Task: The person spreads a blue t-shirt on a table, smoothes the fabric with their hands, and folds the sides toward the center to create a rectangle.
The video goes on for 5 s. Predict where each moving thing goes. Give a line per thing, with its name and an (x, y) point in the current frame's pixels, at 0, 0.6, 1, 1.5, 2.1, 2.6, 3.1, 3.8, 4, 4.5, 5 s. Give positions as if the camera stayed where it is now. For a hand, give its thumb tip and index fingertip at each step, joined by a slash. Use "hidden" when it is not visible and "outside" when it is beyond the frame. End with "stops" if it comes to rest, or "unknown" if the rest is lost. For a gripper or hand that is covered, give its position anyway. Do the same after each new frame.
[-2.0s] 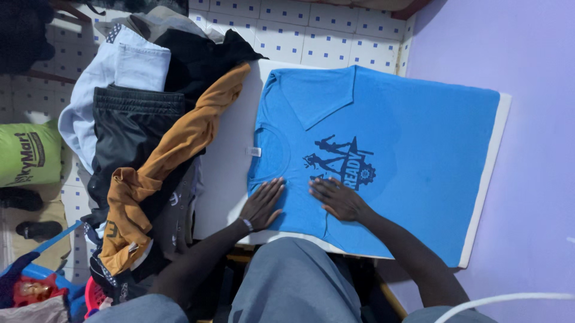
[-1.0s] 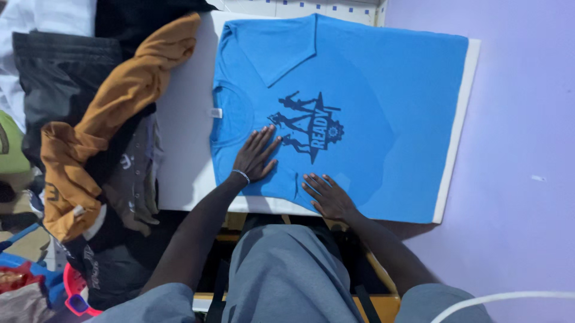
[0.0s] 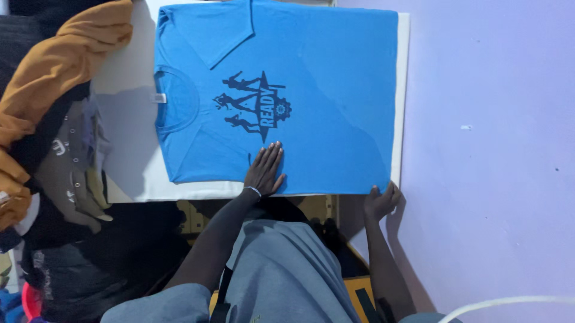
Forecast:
blue t-shirt: (280, 99) (282, 98) (282, 101) (275, 91) (269, 84) (268, 79) (264, 78) (266, 72) (267, 61) (230, 51) (182, 55)
left hand: (284, 175)/(280, 148) (286, 173)/(282, 148) (286, 175)/(281, 147) (297, 156)/(290, 136) (304, 121)/(305, 124) (297, 124)/(294, 113) (289, 118)/(288, 114) (284, 123)/(288, 121) (281, 128)/(287, 127) (231, 139)/(241, 134) (158, 144)/(169, 139)
right hand: (375, 185)/(392, 180) (382, 185)/(393, 176) (380, 185)/(381, 175) (336, 162)/(337, 150) (301, 141)/(299, 129) (386, 33)/(382, 35) outside/(391, 2) outside outside outside outside

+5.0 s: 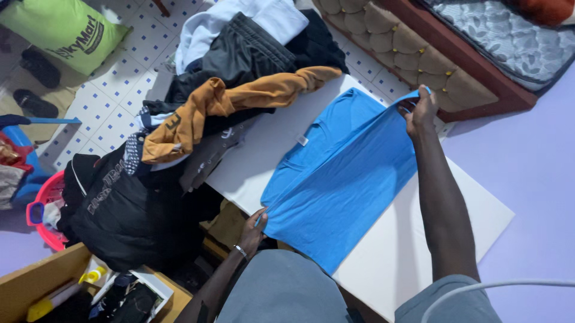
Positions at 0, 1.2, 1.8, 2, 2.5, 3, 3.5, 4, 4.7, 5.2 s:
blue t-shirt: (341, 175) (329, 172) (329, 182) (328, 183) (326, 182) (322, 187) (321, 187) (325, 190) (328, 185) (331, 179)
left hand: (267, 214)/(272, 209) (251, 190)/(248, 191) (255, 209)/(245, 208) (254, 210)/(245, 209) (253, 207)/(247, 208) (250, 208)/(246, 209) (246, 214)/(240, 211) (235, 213)/(232, 207) (281, 214)/(294, 198) (276, 167)/(272, 153)
right hand: (423, 87)/(420, 88) (367, 125)/(370, 123) (330, 248)/(337, 253) (323, 253)/(332, 258) (322, 261)/(326, 265) (316, 270)/(317, 269) (310, 278)/(313, 278) (307, 285)/(315, 285) (311, 236)/(332, 230) (315, 232)/(337, 227)

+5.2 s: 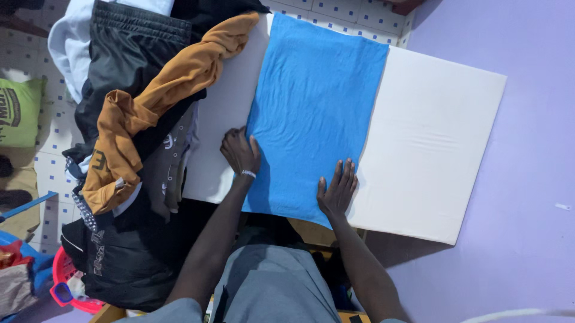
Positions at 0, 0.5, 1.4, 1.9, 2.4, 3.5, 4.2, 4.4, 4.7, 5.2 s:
blue t-shirt: (312, 118) (311, 123) (304, 131) stops
left hand: (253, 137)/(241, 125) (249, 114)/(246, 117) (263, 65)/(257, 69) (265, 34)/(262, 38) (275, 18)/(271, 13) (324, 46)/(327, 20) (318, 39)/(319, 18) (327, 40)/(331, 16) (312, 21)/(310, 4) (315, 42)/(311, 16)
right hand: (323, 177)/(341, 161) (324, 173)/(341, 158) (338, 114)/(355, 101) (338, 112)/(357, 98) (339, 76)/(356, 62) (345, 34)/(358, 17) (334, 36)/(343, 19) (334, 33)/(341, 15) (355, 30)/(368, 13) (341, 44)/(357, 25)

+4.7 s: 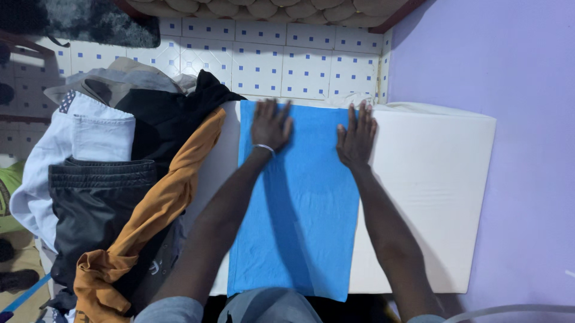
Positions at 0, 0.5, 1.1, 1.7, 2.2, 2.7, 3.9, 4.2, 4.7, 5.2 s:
left hand: (291, 119)/(287, 99) (296, 140)/(289, 113) (263, 160)/(248, 137) (280, 199)/(271, 177) (284, 216)/(272, 195) (261, 249)/(253, 227) (253, 312)/(245, 291) (255, 313)/(242, 294) (264, 294)/(248, 279) (254, 298)/(233, 283)
right hand: (340, 126)/(352, 105) (326, 143)/(341, 124) (351, 169)/(369, 153) (320, 203)/(336, 187) (322, 227)/(339, 212) (318, 260)/(333, 245) (314, 319)/(326, 302) (318, 319)/(331, 304) (289, 305)/(297, 287) (311, 322)/(323, 305)

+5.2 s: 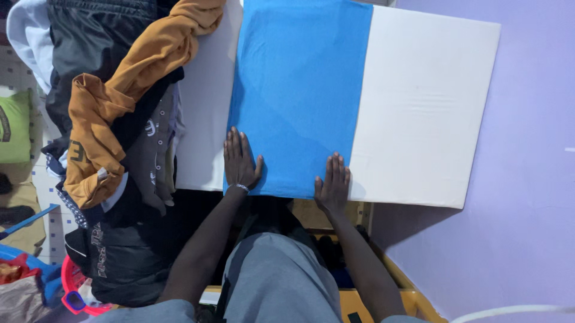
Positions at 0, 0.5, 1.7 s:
left hand: (260, 155)/(239, 133) (280, 178)/(280, 155) (243, 206)/(237, 184)
right hand: (319, 176)/(331, 158) (290, 175)/(296, 155) (310, 210)/(315, 197)

